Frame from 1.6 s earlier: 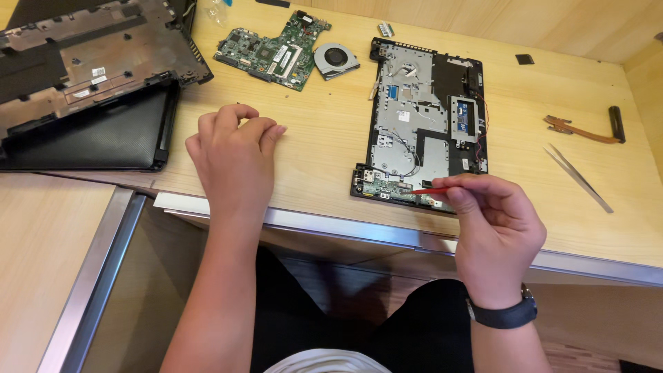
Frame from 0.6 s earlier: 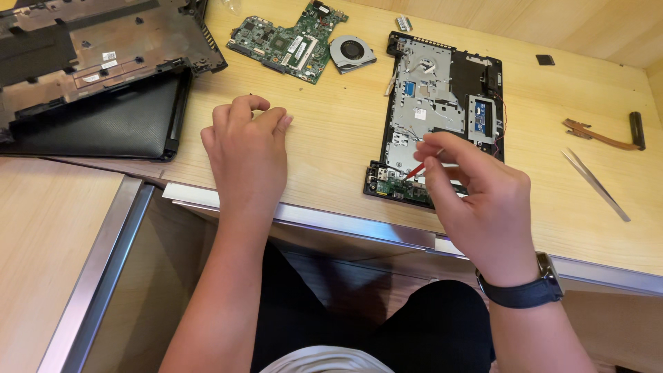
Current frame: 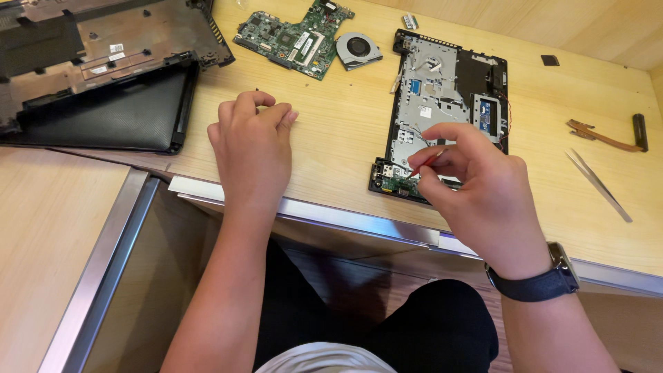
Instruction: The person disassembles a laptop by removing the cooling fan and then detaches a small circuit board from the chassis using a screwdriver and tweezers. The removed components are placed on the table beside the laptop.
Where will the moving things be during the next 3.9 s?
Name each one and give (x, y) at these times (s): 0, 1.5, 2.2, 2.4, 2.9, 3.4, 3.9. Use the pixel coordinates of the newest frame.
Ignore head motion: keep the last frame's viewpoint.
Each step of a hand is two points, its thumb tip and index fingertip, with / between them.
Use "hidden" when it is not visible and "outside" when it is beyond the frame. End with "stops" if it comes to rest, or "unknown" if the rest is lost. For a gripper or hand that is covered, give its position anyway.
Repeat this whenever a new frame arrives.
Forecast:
red precision screwdriver: (428, 162) (471, 168) (443, 170) (444, 172) (453, 173) (443, 158) (444, 152)
left hand: (291, 115)/(291, 114) (294, 103)/(285, 94) (301, 106)/(288, 97) stops
right hand: (424, 175)/(424, 143) (442, 166)/(441, 160) (443, 162)/(436, 167) (450, 160)/(443, 168) (440, 171)/(439, 172) (431, 162)/(434, 149) (435, 161)/(438, 149)

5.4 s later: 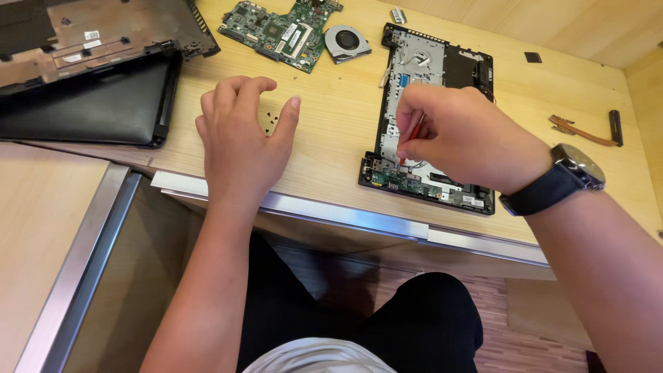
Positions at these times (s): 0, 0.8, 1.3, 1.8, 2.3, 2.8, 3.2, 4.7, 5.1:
red precision screwdriver: (413, 135) (503, 186) (477, 212) (429, 157) (434, 157) (430, 160) (428, 155) (435, 159) (499, 163)
left hand: (294, 103)/(276, 91) (295, 104)/(277, 91) (296, 106)/(278, 91) (295, 106)/(279, 93) (294, 107)/(278, 92) (295, 107)/(279, 93) (297, 109)/(280, 92) (296, 109)/(280, 92) (308, 109)/(296, 87)
right hand: (408, 148)/(410, 138) (481, 191)/(520, 183) (476, 221)/(470, 208) (430, 157)/(440, 151) (433, 158)/(439, 155) (432, 160)/(435, 154) (424, 163)/(425, 137) (442, 159)/(452, 135) (524, 159)/(526, 153)

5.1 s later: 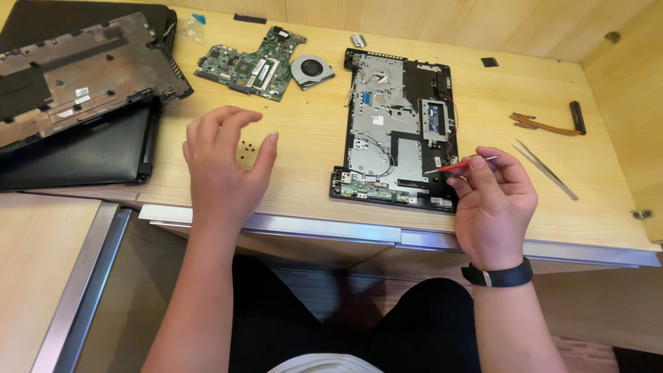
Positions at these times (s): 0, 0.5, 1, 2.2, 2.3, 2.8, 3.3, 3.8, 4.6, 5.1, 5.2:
red precision screwdriver: (458, 166) (449, 176) (449, 175) (451, 175) (452, 174) (454, 173) (456, 172) (457, 177) (379, 174) (368, 175) (368, 175)
small narrow green circuit board: (386, 193) (386, 193) (386, 193) (394, 196) (396, 197) (396, 176) (288, 99) stops
left hand: (273, 137)/(259, 119) (420, 189)/(415, 184) (225, 127)/(221, 125) (388, 201)/(383, 188) (387, 203)/(382, 189) (397, 186)/(391, 169) (364, 169)/(356, 134) (359, 204)/(357, 187) (354, 202)/(351, 189) stops
right hand: (479, 159)/(481, 154) (469, 171)/(475, 162) (463, 169)/(472, 165) (468, 168)/(473, 164) (471, 166)/(473, 163) (468, 166)/(476, 164) (470, 166)/(478, 167) (473, 170)/(482, 172) (392, 160)/(389, 162) (381, 162)/(370, 167) (380, 160)/(367, 167)

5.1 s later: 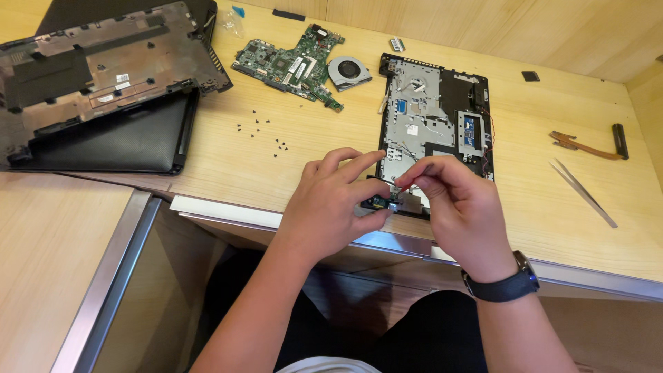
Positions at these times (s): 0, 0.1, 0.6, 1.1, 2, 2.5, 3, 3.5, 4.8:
red precision screwdriver: (406, 185) (405, 185) (442, 196) (435, 200) (424, 192) (417, 187) (417, 199) (413, 202) (412, 194)
right hand: (421, 173)/(409, 178) (419, 171)/(405, 178) (423, 197)/(416, 195) (418, 203)/(411, 199) (409, 188)/(416, 200) (421, 195)/(413, 186) (419, 206)/(412, 203) (417, 207)/(409, 205) (430, 189)/(414, 197)

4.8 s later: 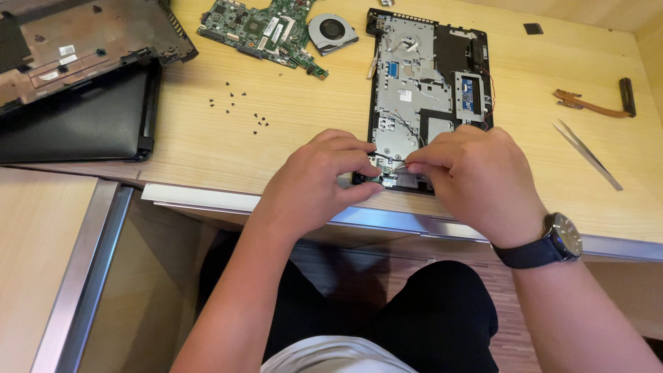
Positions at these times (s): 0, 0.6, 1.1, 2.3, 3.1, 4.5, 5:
red precision screwdriver: (407, 166) (422, 156) (447, 155) (434, 154) (448, 214) hidden (430, 214)
open laptop chassis with silver plate: (428, 103) (428, 103) (428, 103) (435, 106) (437, 133) (432, 130) (431, 129)
left hand: (380, 190)/(374, 177) (380, 195)/(368, 183) (376, 186)/(374, 171) (380, 191)/(382, 168) (387, 227)/(384, 203) (386, 230)/(375, 190) (385, 228)/(373, 190)
right hand: (427, 160)/(410, 169) (437, 142)/(431, 146) (459, 144)/(454, 148) (432, 158)/(428, 151) (431, 215)/(421, 205) (400, 193)/(426, 210) (426, 216)/(417, 205)

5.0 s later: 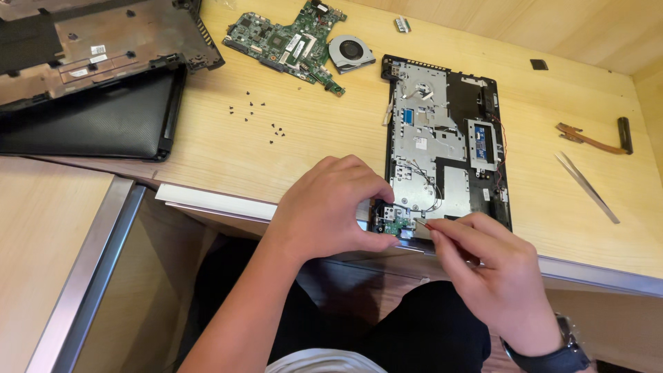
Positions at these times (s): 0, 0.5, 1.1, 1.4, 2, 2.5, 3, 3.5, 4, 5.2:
red precision screwdriver: (440, 234) (429, 231) (425, 229) (423, 221) hidden hidden (432, 230) (430, 230) hidden (431, 228)
right hand: (437, 237)/(427, 224) (431, 241)/(423, 225) (432, 241)/(423, 226) (447, 233)/(424, 221) (422, 207)/(433, 215) (442, 200)/(429, 196) (434, 235)/(427, 225) (432, 238)/(424, 223) (463, 229)/(425, 217) (434, 236)/(428, 220)

